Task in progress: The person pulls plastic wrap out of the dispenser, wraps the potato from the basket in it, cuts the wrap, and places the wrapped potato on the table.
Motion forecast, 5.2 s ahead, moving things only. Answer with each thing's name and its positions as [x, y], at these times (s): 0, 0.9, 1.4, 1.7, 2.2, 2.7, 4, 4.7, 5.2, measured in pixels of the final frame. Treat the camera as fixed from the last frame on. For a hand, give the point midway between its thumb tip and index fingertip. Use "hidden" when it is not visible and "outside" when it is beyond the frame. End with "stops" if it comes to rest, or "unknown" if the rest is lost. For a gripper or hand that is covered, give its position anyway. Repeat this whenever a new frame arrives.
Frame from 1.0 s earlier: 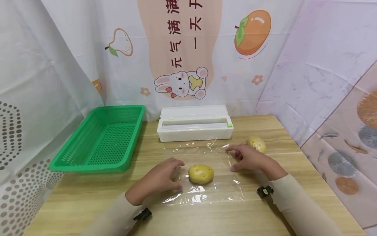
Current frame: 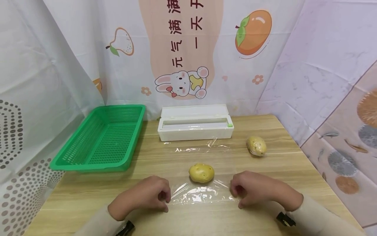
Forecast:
clear plastic wrap sheet: [202, 172] [201, 169] [201, 165] [201, 163] stops
left hand: [164, 210] [166, 200] [165, 189] [166, 181] [168, 172] [168, 174] [170, 177] [168, 176] [182, 174]
right hand: [239, 205] [239, 194] [239, 182] [236, 177] [231, 170] [230, 171] [233, 174] [236, 172] [226, 172]

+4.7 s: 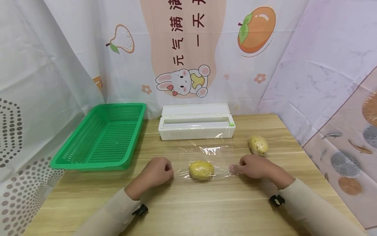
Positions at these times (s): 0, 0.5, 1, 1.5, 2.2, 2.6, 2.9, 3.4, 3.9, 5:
yellow potato: [201, 170] [201, 170] [200, 170] [200, 169] [198, 165] [199, 163] [200, 162] [199, 159] [199, 157] [198, 155]
clear plastic wrap sheet: [201, 160] [201, 160] [200, 159] [199, 158] [198, 156] [199, 154] [199, 154] [199, 152] [199, 151] [198, 149]
left hand: [168, 175] [183, 174] [194, 181] [193, 177] [191, 168] [191, 165] [192, 162] [192, 156] stops
right hand: [237, 172] [227, 172] [208, 180] [206, 176] [205, 168] [204, 164] [205, 162] [206, 158] [205, 154] [203, 156]

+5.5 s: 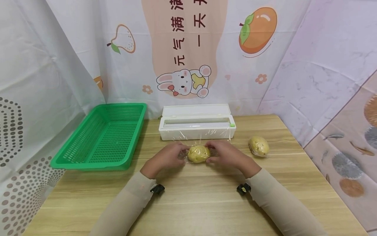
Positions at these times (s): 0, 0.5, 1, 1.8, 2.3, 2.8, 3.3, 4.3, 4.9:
clear plastic wrap sheet: [199, 148] [199, 148] [200, 148] [200, 147] [215, 149] stops
left hand: [186, 157] [177, 158] [193, 157] [195, 156] [208, 143] [215, 129] [230, 126] stops
right hand: [205, 156] [205, 155] [205, 154] [208, 145] [228, 121] [228, 125] stops

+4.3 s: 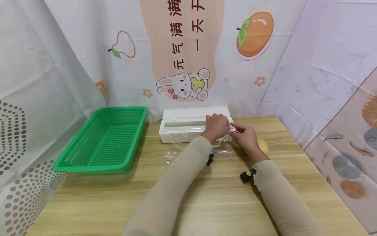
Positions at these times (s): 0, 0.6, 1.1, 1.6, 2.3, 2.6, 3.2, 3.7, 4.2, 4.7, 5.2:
green slide cutter: [230, 128] [228, 129] [226, 129] [213, 129] [202, 129] [199, 129] [193, 129] [179, 130] [170, 129] [166, 130] [162, 130]
left hand: [229, 130] [227, 130] [221, 130] [209, 130] [199, 131] [196, 131] [189, 131] [175, 131] [167, 131] [162, 131] [159, 132]

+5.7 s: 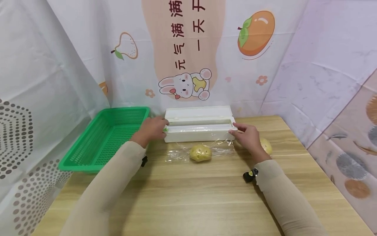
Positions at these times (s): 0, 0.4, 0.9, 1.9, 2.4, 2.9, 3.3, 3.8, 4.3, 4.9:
clear plastic wrap sheet: [200, 149] [200, 149] [200, 147] [200, 148] [200, 151] [200, 154] [200, 154] [200, 153] [197, 154] [202, 156]
left hand: [164, 131] [169, 133] [168, 133] [165, 140] [164, 148] [164, 152] [163, 155] [181, 151] [196, 164] [193, 162]
right hand: [231, 127] [231, 127] [230, 130] [233, 138] [234, 147] [235, 153] [233, 156] [223, 143] [205, 145] [207, 155]

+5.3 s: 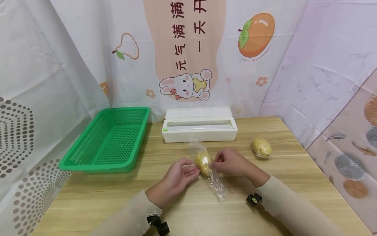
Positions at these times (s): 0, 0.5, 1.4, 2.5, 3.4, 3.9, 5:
clear plastic wrap sheet: [206, 169] [206, 178] [205, 178] [204, 172] [203, 166] stops
left hand: [190, 163] [194, 170] [196, 176] [200, 176] [202, 175] [201, 170] [200, 164]
right hand: [212, 168] [212, 177] [216, 173] [207, 180] [206, 177] [207, 175] [209, 164]

